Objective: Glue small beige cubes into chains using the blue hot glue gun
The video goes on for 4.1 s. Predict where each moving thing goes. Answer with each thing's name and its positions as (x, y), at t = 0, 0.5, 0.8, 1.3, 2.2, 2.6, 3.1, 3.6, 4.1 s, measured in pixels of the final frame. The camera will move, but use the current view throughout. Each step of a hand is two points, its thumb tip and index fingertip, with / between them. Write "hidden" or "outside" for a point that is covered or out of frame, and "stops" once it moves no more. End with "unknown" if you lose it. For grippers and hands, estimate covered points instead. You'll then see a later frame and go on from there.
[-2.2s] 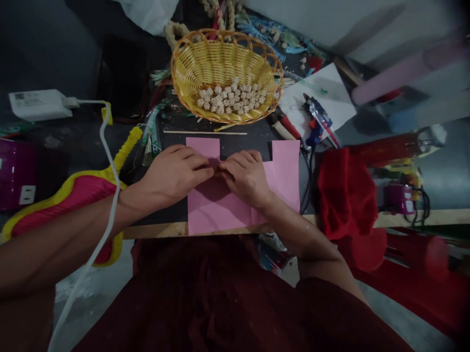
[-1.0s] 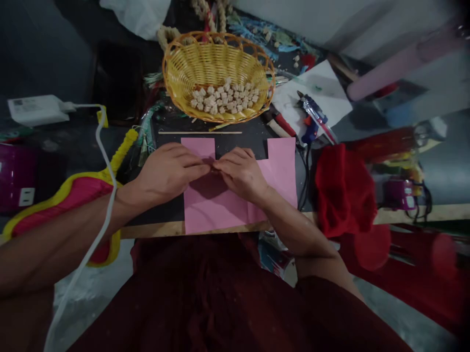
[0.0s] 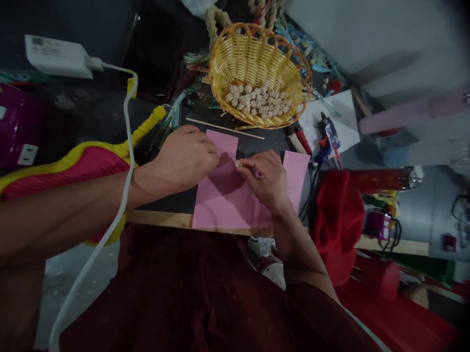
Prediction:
small beige cube: hidden hidden hidden hidden hidden hidden hidden (262, 96) (276, 129)
left hand: (212, 163)/(212, 169) (209, 161)/(207, 167) (209, 159)/(207, 166) (214, 158)/(211, 164) (219, 169)/(225, 171) (216, 167)/(232, 169) (217, 168)/(232, 170) (216, 168)/(232, 170) (217, 169)/(227, 171)
right hand: (239, 166)/(238, 165) (235, 169)/(231, 169) (235, 169)/(231, 169) (234, 169)/(231, 170) (266, 154)/(262, 144) (265, 108)/(261, 106) (278, 107)/(268, 100) (265, 102)/(260, 103) (276, 131)/(270, 124)

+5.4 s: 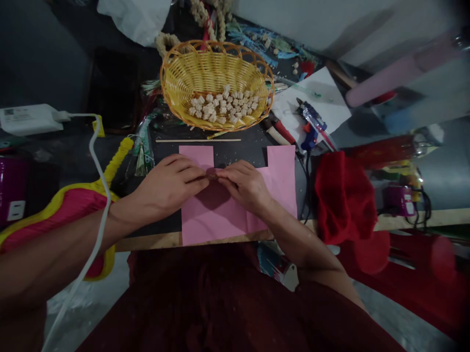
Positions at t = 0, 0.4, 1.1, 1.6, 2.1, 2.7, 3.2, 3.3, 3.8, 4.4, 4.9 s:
small beige cube: (216, 174) (217, 175) (216, 175) (217, 176) hidden hidden hidden (218, 168) (218, 168) (295, 142) (273, 164)
left hand: (196, 185)/(210, 183) (200, 188)/(209, 183) (197, 186)/(208, 184) (197, 185)/(207, 184) (199, 184)/(204, 182) (196, 180)/(201, 181) (197, 184)/(203, 186) (196, 183)/(207, 185) (195, 184)/(210, 181) stops
right hand: (219, 178)/(214, 178) (218, 178)/(218, 177) (216, 179)/(219, 178) (220, 180)/(218, 173) (216, 180)/(212, 178) (214, 177)/(213, 178) (230, 174)/(240, 180) (247, 169)/(262, 185) (245, 169)/(239, 158) (283, 151)/(277, 143) (277, 167)/(273, 158)

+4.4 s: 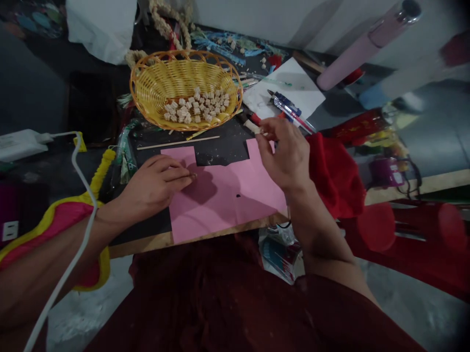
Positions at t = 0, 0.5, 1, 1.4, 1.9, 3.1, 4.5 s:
small beige cube: (262, 130) (246, 153) (231, 162) (229, 158) (229, 158) (229, 158) hidden
left hand: (180, 184)/(194, 180) (180, 185)/(196, 179) (186, 182)/(195, 177) (190, 181)/(194, 177) (192, 180)/(193, 176) (190, 179)/(194, 177) (189, 177)/(193, 177)
right hand: (253, 140)/(248, 133) (248, 155)/(245, 147) (233, 165)/(228, 161) (281, 145)/(276, 139) (309, 127)/(304, 125) (247, 149)/(240, 142) (204, 175)/(203, 176)

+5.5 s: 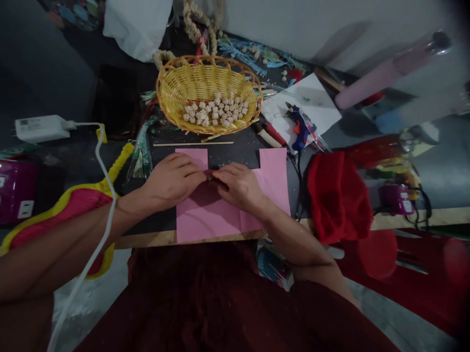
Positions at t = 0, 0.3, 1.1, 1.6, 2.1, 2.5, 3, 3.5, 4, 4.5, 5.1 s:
right hand: (217, 181)/(210, 176) (219, 181)/(210, 176) (218, 181)/(210, 172) (271, 205)/(274, 190) (271, 209)/(269, 198) (269, 205)/(268, 195) (268, 207)/(267, 199) (266, 213)/(267, 206) (267, 215)/(267, 206) (231, 170)/(214, 159) (260, 150)/(264, 158)

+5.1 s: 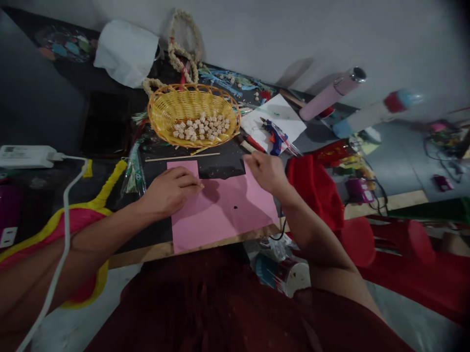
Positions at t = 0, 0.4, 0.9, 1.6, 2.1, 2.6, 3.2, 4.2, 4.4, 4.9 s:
right hand: (244, 159)/(248, 165) (245, 157)/(242, 161) (219, 174)/(216, 174) (211, 175)/(210, 177) (214, 163)/(212, 166) (206, 165)/(206, 168) (249, 164)/(250, 169) (302, 206)/(305, 217) (302, 219)/(309, 233) (253, 204)/(250, 205)

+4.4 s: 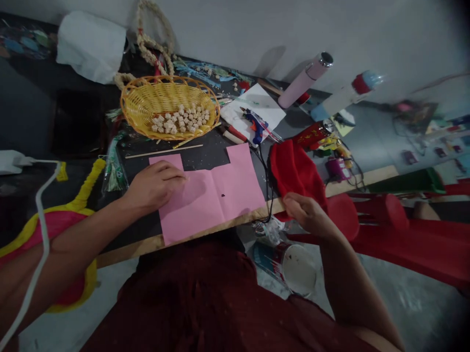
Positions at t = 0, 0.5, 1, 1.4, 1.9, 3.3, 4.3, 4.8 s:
left hand: (174, 183)/(188, 181) (180, 184)/(188, 182) (184, 187)/(189, 183) (184, 187)/(188, 183) (183, 187)/(188, 181) (184, 186)/(187, 182) (180, 185)/(184, 184) (176, 188)/(180, 190)
right hand: (284, 198)/(291, 210) (239, 190)/(236, 192) (247, 199)/(245, 201) (251, 207)/(246, 209) (265, 256)/(261, 249) (225, 182)/(222, 184) (209, 168)/(212, 172) (193, 175)/(187, 177)

